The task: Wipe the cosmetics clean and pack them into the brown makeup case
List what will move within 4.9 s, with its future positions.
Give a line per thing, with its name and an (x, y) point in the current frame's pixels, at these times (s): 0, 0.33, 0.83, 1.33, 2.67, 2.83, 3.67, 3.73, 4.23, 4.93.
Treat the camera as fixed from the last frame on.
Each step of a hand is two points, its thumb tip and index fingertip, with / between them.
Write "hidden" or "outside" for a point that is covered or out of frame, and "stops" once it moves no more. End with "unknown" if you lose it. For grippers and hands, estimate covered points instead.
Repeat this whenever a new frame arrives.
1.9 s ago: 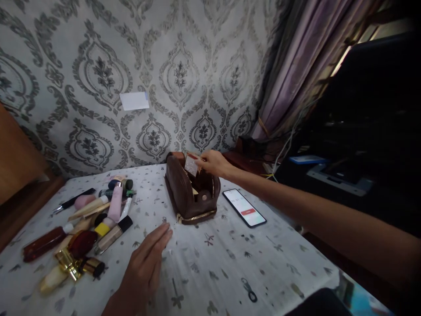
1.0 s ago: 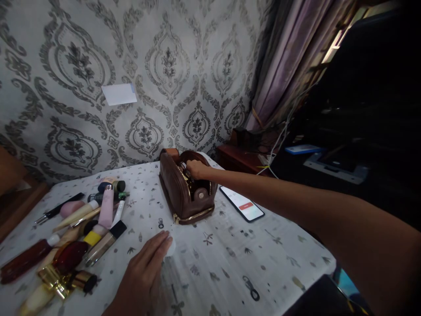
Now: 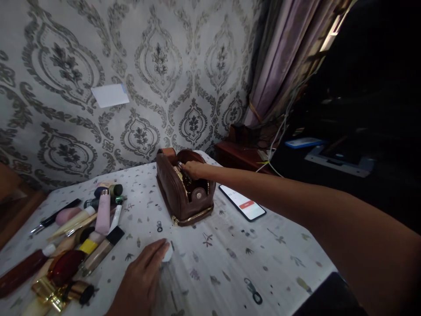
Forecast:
right hand: (194, 177)/(184, 171) (188, 170)/(184, 168) (190, 189)/(186, 184) (190, 190)/(185, 186) (174, 170)/(176, 164) (172, 170)/(174, 163) unknown

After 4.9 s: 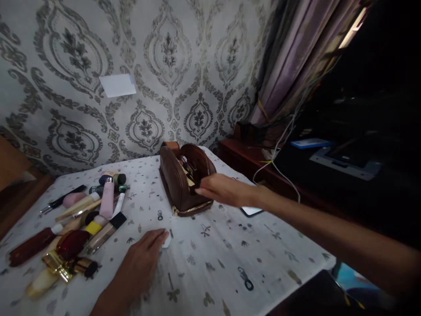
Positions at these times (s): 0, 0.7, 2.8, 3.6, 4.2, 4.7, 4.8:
white wipe: (167, 240) (166, 241) (34, 227) (76, 232) (108, 237) (132, 228) (147, 227)
beige foundation bottle with black cap: (107, 232) (107, 232) (107, 232) (107, 232) (121, 225) (145, 242) (151, 250)
left hand: (150, 251)/(170, 233) (150, 251)/(170, 234) (37, 237)/(41, 233) (64, 240)/(72, 231) (113, 244)/(111, 237) (126, 238)/(136, 218) (141, 237)/(150, 216)
right hand: (196, 191)/(203, 198) (200, 200)/(201, 204) (121, 270)/(123, 268) (120, 275)/(121, 273) (127, 249)/(128, 241) (143, 222)/(136, 240) (142, 224)/(135, 240)

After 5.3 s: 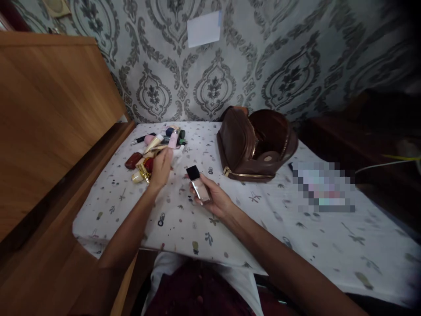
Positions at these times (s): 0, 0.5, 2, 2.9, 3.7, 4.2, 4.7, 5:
white wipe: (186, 171) (166, 174) (190, 172) (212, 174) (217, 186) (207, 181) (217, 189) (213, 190)
beige foundation bottle with black cap: (198, 184) (202, 182) (202, 184) (214, 180) (222, 170) (215, 187) (217, 171) (212, 169)
left hand: (171, 149)/(176, 157) (168, 172)/(169, 175) (194, 161)/(194, 170) (208, 184)/(218, 168) (215, 197)/(231, 185) (204, 180)/(211, 162) (215, 195)/(227, 195) (208, 184)/(214, 178)
right hand: (196, 172)/(192, 178) (203, 172)/(195, 175) (201, 172)/(199, 176) (213, 164)/(210, 166) (221, 163)/(217, 167) (209, 167)/(206, 166) (218, 164)/(213, 165) (213, 165)/(206, 167)

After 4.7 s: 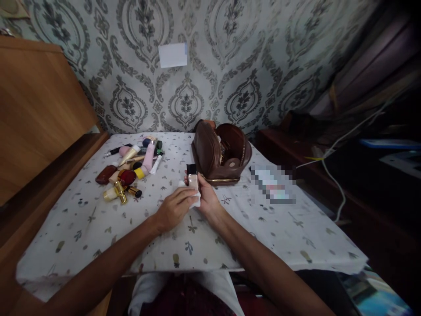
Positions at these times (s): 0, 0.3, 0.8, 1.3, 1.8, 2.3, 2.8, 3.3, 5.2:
white wipe: (192, 196) (189, 198) (189, 195) (180, 199) (183, 197) (177, 201) (181, 203) (169, 191) (190, 183)
beige foundation bottle with black cap: (193, 179) (188, 177) (187, 177) (186, 183) (188, 181) (185, 180) (185, 178) (182, 177) (186, 170)
left hand: (191, 202)/(201, 200) (184, 192)/(190, 186) (183, 190)/(184, 192) (179, 184)/(181, 188) (189, 191)/(190, 186) (180, 182)/(186, 187) (187, 190)/(188, 183) (173, 177)/(173, 177) (192, 198)/(198, 181)
right hand: (193, 172)/(189, 173) (188, 173)/(182, 175) (189, 172)/(184, 177) (187, 176)/(186, 176) (189, 176)/(188, 174) (187, 174)/(183, 176) (186, 176)/(185, 174) (178, 185)/(183, 171) (195, 170)/(188, 178)

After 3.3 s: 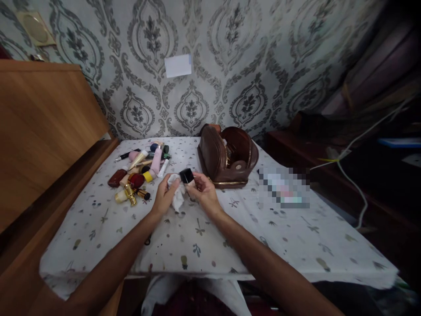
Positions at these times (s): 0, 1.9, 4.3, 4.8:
white wipe: (176, 193) (197, 186) hidden hidden
left hand: (180, 180)/(180, 180) (199, 201)/(204, 184) unknown
right hand: (185, 187)/(190, 174) (201, 173)/(194, 181) (244, 153)/(237, 152) (242, 153)/(236, 154)

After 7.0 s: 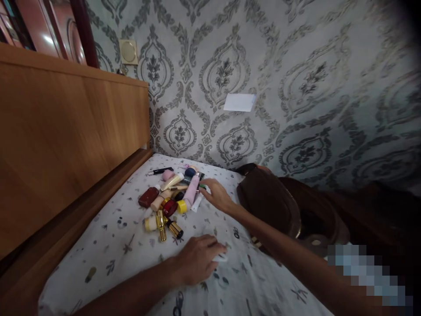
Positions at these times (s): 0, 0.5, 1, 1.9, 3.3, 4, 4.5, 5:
white wipe: (221, 255) (220, 263) (221, 260) (222, 262) (223, 261) (221, 261) (222, 267) (222, 268)
pink tube: (191, 190) (203, 190) (196, 200) stops
small jar with yellow lid: (184, 206) (184, 206) (184, 206) (184, 206) (184, 206) (184, 206) (184, 206) (181, 217)
left hand: (217, 259)/(226, 253) (217, 263)/(222, 260) (216, 264)/(223, 260) (217, 264)/(223, 260) (216, 265)/(223, 260) (215, 265)/(222, 259) (216, 265)/(221, 263) (217, 266)/(221, 265)
right hand: (201, 187)/(198, 183) (176, 192)/(174, 181) (192, 174)/(195, 167) (198, 178)/(200, 176) (205, 193)/(202, 188) (202, 187)/(201, 183) (181, 216)/(181, 208) (182, 226)/(176, 211)

